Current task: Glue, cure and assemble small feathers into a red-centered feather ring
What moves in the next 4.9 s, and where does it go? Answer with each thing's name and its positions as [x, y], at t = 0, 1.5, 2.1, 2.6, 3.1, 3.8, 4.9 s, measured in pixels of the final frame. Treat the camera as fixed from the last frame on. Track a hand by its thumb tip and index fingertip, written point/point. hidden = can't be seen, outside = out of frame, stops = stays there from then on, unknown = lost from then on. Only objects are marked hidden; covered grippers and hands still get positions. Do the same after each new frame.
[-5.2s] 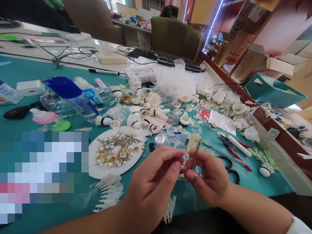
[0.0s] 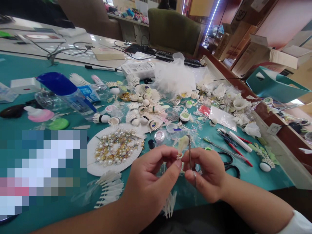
pale feather ornament with pearl: [182, 144] [187, 145] [181, 138] [183, 140] [181, 140] [179, 140] [177, 140]
small silver scissors: [190, 157] [194, 159] [185, 159] [186, 160] [184, 160] [183, 159] [182, 160]
left hand: [180, 161]/[181, 160] [179, 159]/[179, 160] [179, 159]/[179, 152] [181, 160]/[185, 153] [178, 159]/[184, 150] [178, 159]/[180, 151] [179, 156]/[180, 153]
right hand: [184, 176]/[182, 166] [184, 173]/[184, 164] [176, 176]/[180, 168] [177, 177]/[179, 168] [177, 175]/[178, 168] [177, 173]/[177, 166] [177, 171]/[176, 165]

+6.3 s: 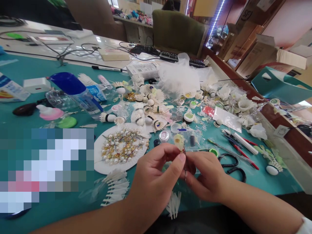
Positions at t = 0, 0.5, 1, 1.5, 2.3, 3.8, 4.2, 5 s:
pale feather ornament with pearl: [179, 142] [179, 144] [179, 143] [179, 143] [180, 145] [186, 146] [190, 149] [201, 159]
small silver scissors: [185, 162] [185, 163] [185, 163] [186, 164] [187, 165] [273, 124] [270, 176] [258, 175]
left hand: [184, 156]/[185, 159] [187, 155]/[187, 161] [186, 154]/[187, 163] [186, 154]/[186, 164] [188, 156]/[188, 166] [200, 160]/[191, 158] [201, 166]/[194, 159] [213, 182]/[200, 169]
right hand: [180, 173]/[180, 169] [180, 171]/[180, 168] [178, 173]/[182, 172] [180, 172]/[183, 173] [180, 175]/[189, 179] [254, 134]/[262, 141] [264, 179]/[270, 186] [259, 172]/[260, 176]

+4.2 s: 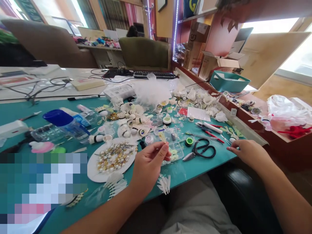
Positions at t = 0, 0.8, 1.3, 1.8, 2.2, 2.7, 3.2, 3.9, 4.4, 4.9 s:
pale feather ornament with pearl: [163, 138] [172, 142] [182, 166] [169, 179] [157, 191] [160, 210] hidden hidden hidden hidden
small silver scissors: [231, 144] [225, 147] [224, 144] stops
left hand: [170, 145]/[169, 145] [180, 153]/[174, 150] [191, 167]/[185, 169] [163, 187]/[162, 190] [169, 184]/[170, 193] [177, 217]/[180, 225] [172, 214]/[184, 197] [168, 190]/[175, 192] [158, 188]/[170, 193] [159, 188]/[170, 192]
right hand: [227, 147]/[232, 150] [225, 144]/[226, 147] [201, 218]/[186, 208] outside/[156, 216] [177, 213]/[166, 199] [177, 210]/[168, 210] [179, 224]/[177, 226] [174, 204]/[180, 208] [178, 191]/[178, 193] [175, 189]/[172, 190]

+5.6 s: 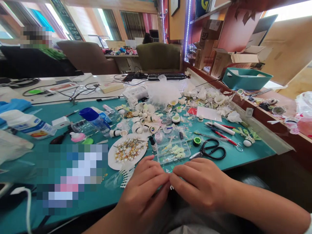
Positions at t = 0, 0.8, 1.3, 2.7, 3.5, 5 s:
left hand: [164, 180]/[172, 186] [172, 182]/[173, 190] [166, 179]/[166, 187] [166, 176]/[169, 180] [167, 177]/[171, 178] [170, 179]/[170, 187]
right hand: [176, 186]/[171, 183] [177, 184]/[171, 189] [172, 182]/[162, 183] [170, 182]/[167, 182] [173, 180]/[169, 182] [175, 180]/[174, 184]

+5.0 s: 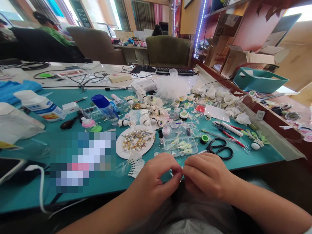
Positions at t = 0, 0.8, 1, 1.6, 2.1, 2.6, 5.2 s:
round green-centered feather ring: hidden hidden hidden hidden [168, 99] [197, 115] hidden
left hand: [180, 172]/[180, 181] [177, 180]/[178, 188] [178, 184]/[178, 193] [179, 186]/[175, 194] [181, 184]/[178, 194] [176, 179]/[182, 192] unknown
right hand: [188, 174]/[184, 178] [189, 171]/[184, 177] [185, 151]/[180, 152] [156, 113]/[156, 109] [162, 103]/[161, 96] [200, 121]/[196, 103] [208, 121]/[208, 117]

